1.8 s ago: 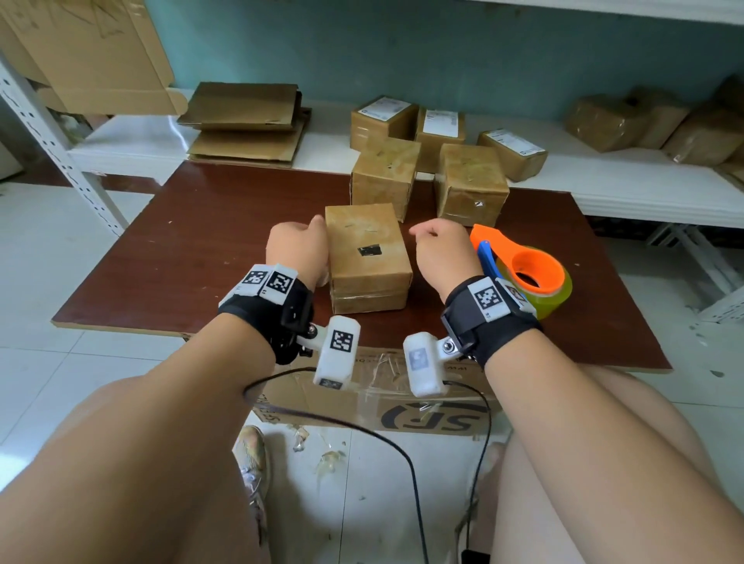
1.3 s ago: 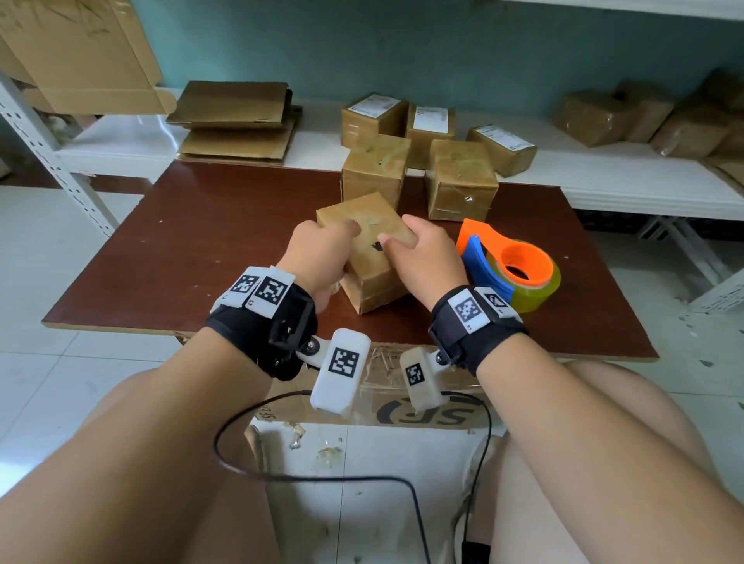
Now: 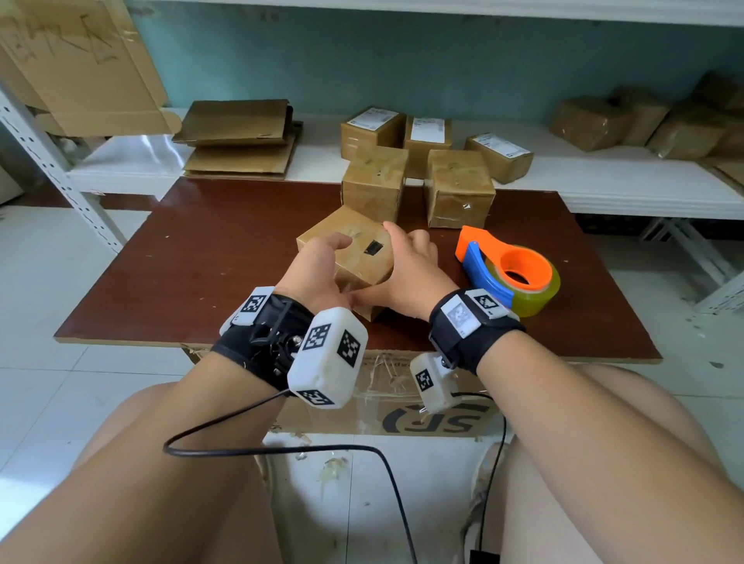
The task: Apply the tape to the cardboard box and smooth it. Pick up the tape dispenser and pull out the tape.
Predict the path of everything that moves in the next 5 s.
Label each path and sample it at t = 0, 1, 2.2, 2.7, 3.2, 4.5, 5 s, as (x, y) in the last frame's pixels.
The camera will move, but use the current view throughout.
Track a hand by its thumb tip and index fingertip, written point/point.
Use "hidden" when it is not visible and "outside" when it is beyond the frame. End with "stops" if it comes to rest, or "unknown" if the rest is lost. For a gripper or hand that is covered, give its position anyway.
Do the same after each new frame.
cardboard box with black mark: (349, 254) (361, 229) (367, 258) (365, 255) (363, 265) stops
orange and blue tape dispenser: (509, 272) (509, 272) (509, 272) (507, 265) (457, 209) (394, 218) (396, 246)
left hand: (358, 247)/(353, 265) (327, 210)/(314, 209) (377, 308)/(344, 229) (402, 291)/(376, 232) (388, 186)/(398, 189) (310, 157)/(345, 182) (345, 210)/(357, 218)
right hand: (346, 296)/(387, 221) (373, 262)/(413, 204) (404, 290)/(407, 222) (474, 271)/(501, 246) (475, 166)/(478, 184) (387, 215)/(439, 258) (388, 258)/(452, 273)

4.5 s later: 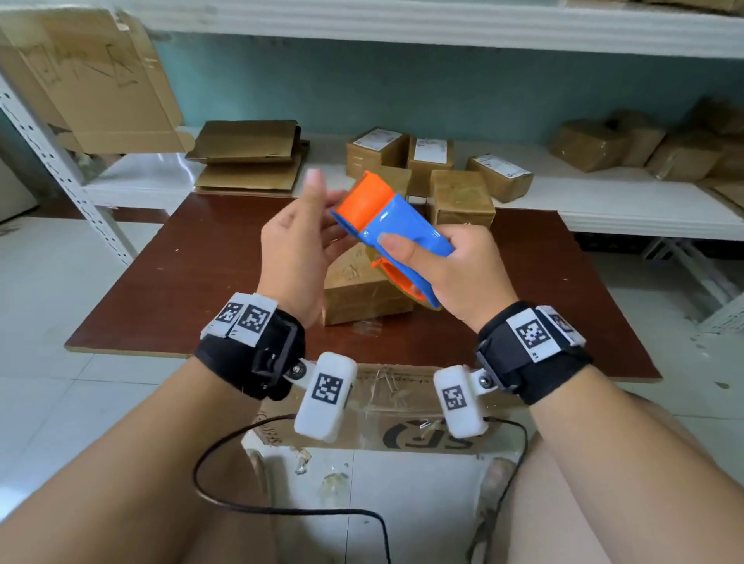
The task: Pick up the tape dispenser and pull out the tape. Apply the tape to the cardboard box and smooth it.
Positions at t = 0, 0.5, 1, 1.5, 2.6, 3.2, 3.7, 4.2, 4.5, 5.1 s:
orange and blue tape dispenser: (395, 238) (397, 264) (395, 276) (405, 287) (504, 314) (499, 303) (486, 284) (486, 293) stops
strip of clear tape: hidden hidden hidden hidden (346, 265) (365, 251) (418, 278) (353, 296) (339, 311) (316, 256)
left hand: (316, 179)/(350, 202) (349, 229)/(361, 236) (351, 254)/(365, 255) (352, 258)/(360, 263) (252, 226)/(255, 230) (278, 222)/(281, 224) (394, 276)/(387, 281) (339, 257)/(337, 266) (325, 240)/(321, 254) (234, 187)/(234, 196)
right hand: (389, 235)/(438, 276) (389, 275)/(451, 291) (387, 293)/(447, 301) (397, 302)/(461, 313) (497, 332)/(552, 337) (489, 309)/(537, 331) (459, 281)/(493, 313) (415, 249)/(387, 248) (360, 339)/(349, 340) (407, 290)/(417, 283)

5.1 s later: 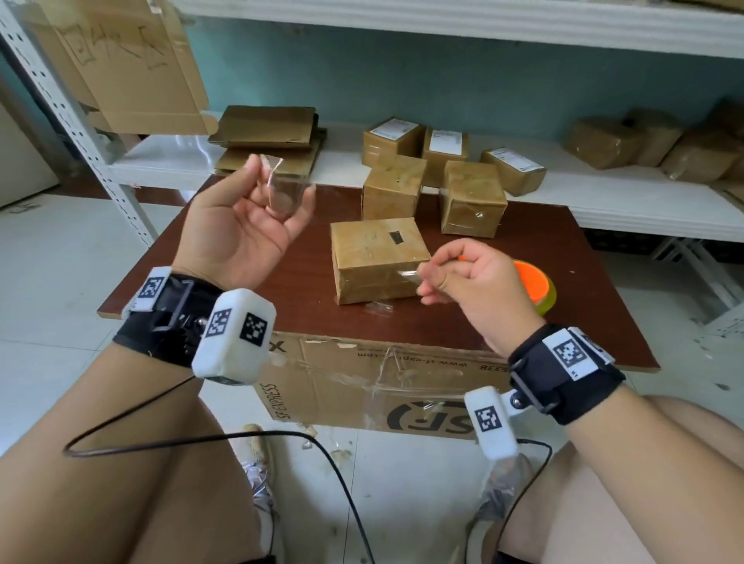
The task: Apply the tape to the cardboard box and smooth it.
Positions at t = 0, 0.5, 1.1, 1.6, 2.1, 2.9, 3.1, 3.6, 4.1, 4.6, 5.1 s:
strip of clear tape: (339, 233) (362, 211) (370, 218) (374, 232) (378, 239) (383, 242) (385, 243) (384, 244) hidden hidden hidden
left hand: (267, 165)/(268, 172) (275, 198)/(280, 203) (295, 216)/(295, 218) (302, 232)/(299, 234) (307, 237)/(303, 239) (319, 247)/(319, 248) (327, 258)/(334, 257) (323, 269)/(331, 259) (337, 251)/(328, 261) (335, 243)/(334, 258) (330, 249)/(327, 267)
right hand: (422, 268)/(431, 264) (445, 210)/(451, 221) (444, 202)/(445, 216) (444, 214)/(446, 225) (445, 220)/(448, 231) (440, 243)/(447, 254) (439, 245)/(444, 256) (436, 248)/(444, 264) (434, 249)/(440, 263) (433, 249)/(438, 263) (433, 251)/(435, 270)

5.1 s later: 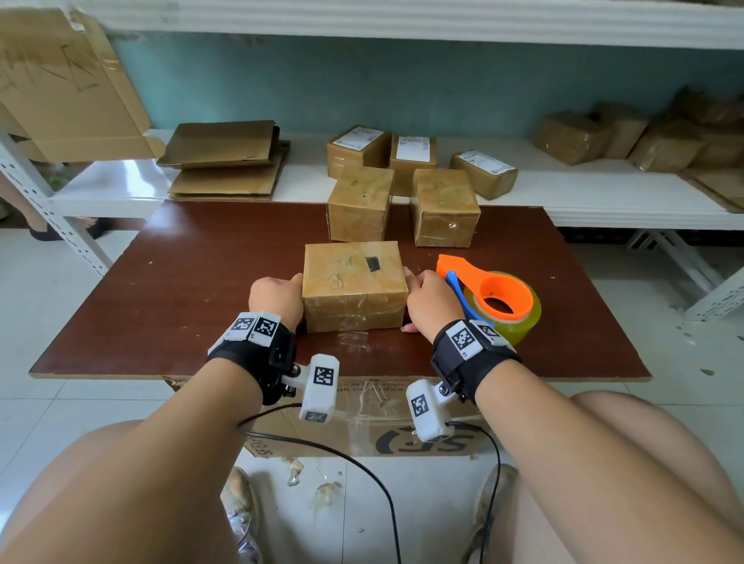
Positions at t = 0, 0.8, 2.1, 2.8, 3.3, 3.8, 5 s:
cardboard box with black mark: (355, 285) (354, 285) (355, 286) (362, 273) (374, 264) (369, 264) (395, 243)
left hand: (295, 275)/(293, 296) (297, 277)/(298, 294) (299, 277)/(302, 295) (299, 260)/(299, 286) (309, 253)/(317, 273) (304, 253)/(312, 264) (349, 229)/(352, 272)
right hand: (406, 270)/(410, 289) (406, 269)/(406, 282) (407, 280)/(408, 286) (413, 262)/(408, 287) (427, 259)/(415, 277) (423, 263)/(420, 279) (368, 236)/(408, 223)

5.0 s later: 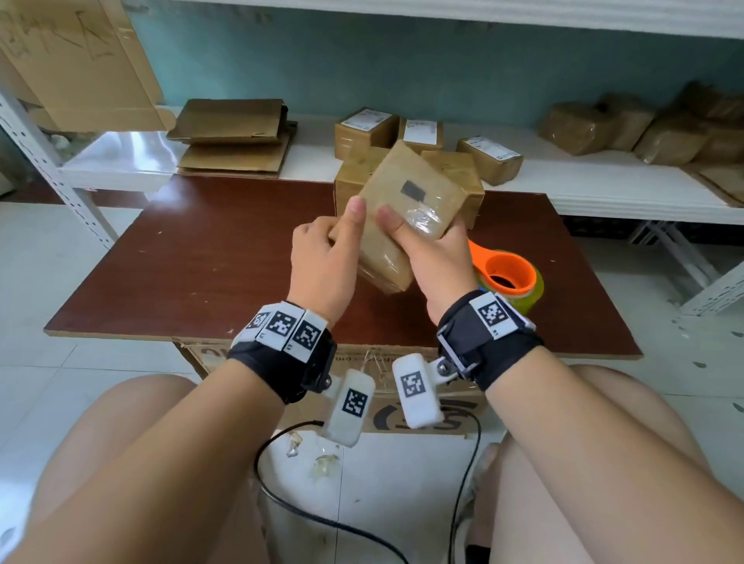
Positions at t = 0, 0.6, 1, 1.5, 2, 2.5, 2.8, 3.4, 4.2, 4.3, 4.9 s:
cardboard box with black mark: (401, 215) (376, 232) (364, 222) (360, 217) (350, 212) (362, 223) (363, 218) (355, 221) (363, 231) (356, 231) (369, 228)
left hand: (359, 195)/(359, 241) (379, 213)/(358, 251) (354, 204)/(344, 252) (358, 189)/(342, 226) (344, 192)/(331, 232) (357, 202)/(320, 249) (331, 186)/(318, 244) (365, 198)/(341, 239) (340, 187)/(318, 245) (357, 195)/(324, 245) (391, 244)/(350, 235)
right hand: (376, 203)/(414, 197) (381, 207)/(413, 165) (357, 248)/(408, 211) (374, 211)/(395, 176) (385, 200)/(390, 188) (363, 229)/(386, 243) (390, 220)/(392, 221) (379, 238)/(383, 217) (368, 244)/(382, 226) (379, 236)/(386, 235) (403, 218)/(427, 259)

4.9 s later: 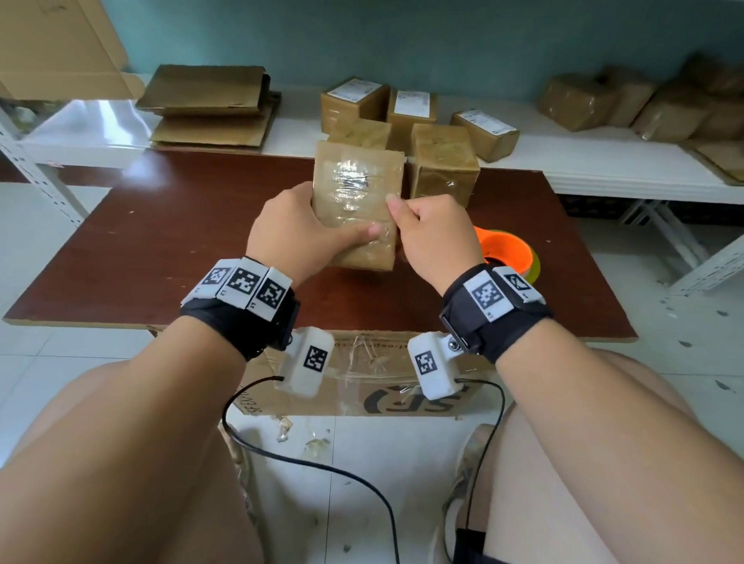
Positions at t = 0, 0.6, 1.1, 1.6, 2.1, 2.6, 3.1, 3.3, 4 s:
cardboard box with black mark: (357, 206) (358, 214) (348, 221) (340, 215) (349, 200) (365, 183) (403, 185) (385, 195) (379, 179)
left hand: (380, 223)/(337, 213) (342, 172)/(302, 231) (311, 165)/(291, 224) (304, 157)/(288, 213) (341, 165)/(311, 194) (370, 168)/(327, 187) (359, 173)/(356, 241) (385, 194)/(353, 259) (324, 176)/(326, 230)
right hand: (393, 195)/(419, 240) (368, 226)/(385, 235) (332, 249)/(388, 260) (329, 240)/(389, 254) (344, 224)/(390, 217) (359, 213)/(411, 153) (398, 174)/(449, 119) (420, 166)/(421, 125) (429, 158)/(473, 101)

